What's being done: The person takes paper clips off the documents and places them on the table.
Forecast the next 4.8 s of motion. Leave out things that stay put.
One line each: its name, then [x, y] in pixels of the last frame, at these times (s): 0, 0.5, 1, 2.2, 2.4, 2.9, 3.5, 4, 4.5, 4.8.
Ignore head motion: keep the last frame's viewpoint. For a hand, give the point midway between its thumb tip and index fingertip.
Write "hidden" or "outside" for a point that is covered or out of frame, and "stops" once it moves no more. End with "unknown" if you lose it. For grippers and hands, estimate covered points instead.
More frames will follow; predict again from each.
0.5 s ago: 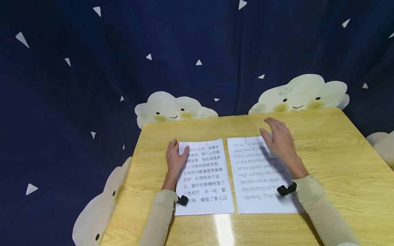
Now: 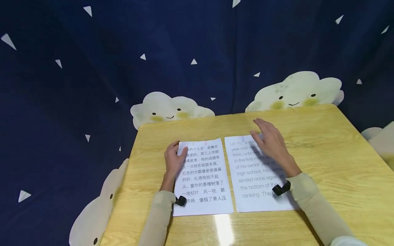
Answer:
Chinese text document: [203, 176] [206, 178] [205, 174] [214, 171] [215, 171] [219, 172] [218, 172] [219, 172] stops
red paper clip: [206, 143] [206, 143] [206, 143] [206, 143] [206, 143] [211, 127] stops
left hand: [187, 146] [190, 145] [190, 142] [200, 135] [201, 135] [205, 136] [205, 137] [206, 137] stops
right hand: [254, 126] [246, 130] [244, 132] [228, 132] [227, 130] [228, 131] stops

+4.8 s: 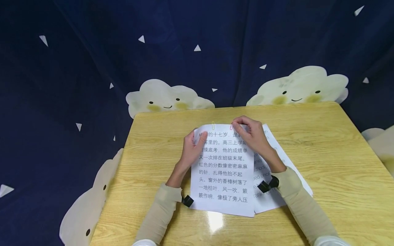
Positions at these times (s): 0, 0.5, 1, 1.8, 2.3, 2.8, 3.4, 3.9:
red paper clip: [231, 127] [231, 126] [229, 125] [235, 122] stops

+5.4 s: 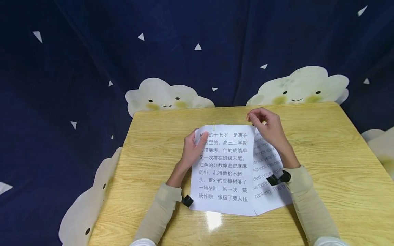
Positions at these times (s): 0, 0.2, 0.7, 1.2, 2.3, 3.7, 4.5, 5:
red paper clip: [248, 118] [250, 116] [254, 115] [259, 112] [268, 112] [274, 115] [277, 118] [279, 119]
right hand: [251, 116] [253, 115] [256, 113] [262, 110] [271, 109] [276, 112] [279, 114] [281, 116]

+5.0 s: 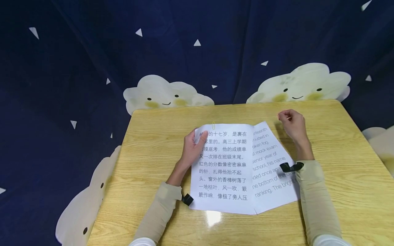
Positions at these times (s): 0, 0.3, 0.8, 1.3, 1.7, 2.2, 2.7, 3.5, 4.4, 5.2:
left hand: [210, 132] [210, 132] [209, 132] [210, 132] [210, 132] [211, 133] [210, 132] [210, 132] [213, 134] [217, 136]
right hand: [282, 114] [282, 115] [282, 118] [284, 121] [283, 123] [284, 123] [286, 121] [294, 103] [254, 107] [234, 124]

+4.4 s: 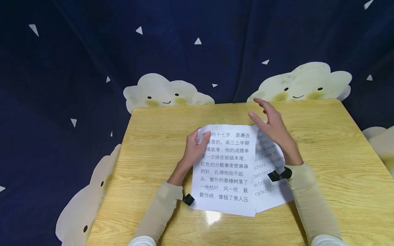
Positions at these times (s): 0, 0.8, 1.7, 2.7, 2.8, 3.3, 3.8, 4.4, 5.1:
yellow paper clip: [217, 127] [217, 127] [217, 127] [224, 128] stops
right hand: [254, 106] [234, 123] [226, 130] stops

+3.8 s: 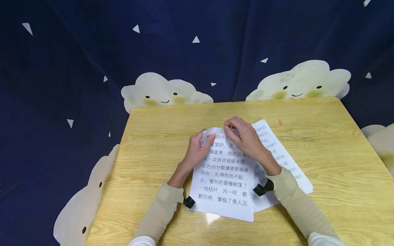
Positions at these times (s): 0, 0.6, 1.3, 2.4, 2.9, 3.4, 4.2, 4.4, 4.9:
yellow paper clip: [223, 130] [223, 130] [223, 129] [223, 128] [225, 125] [227, 124] [235, 120] [237, 119] [242, 117]
right hand: [226, 128] [227, 128] [226, 128] [226, 127] [228, 126] [229, 124] [238, 120] [240, 118] [245, 116]

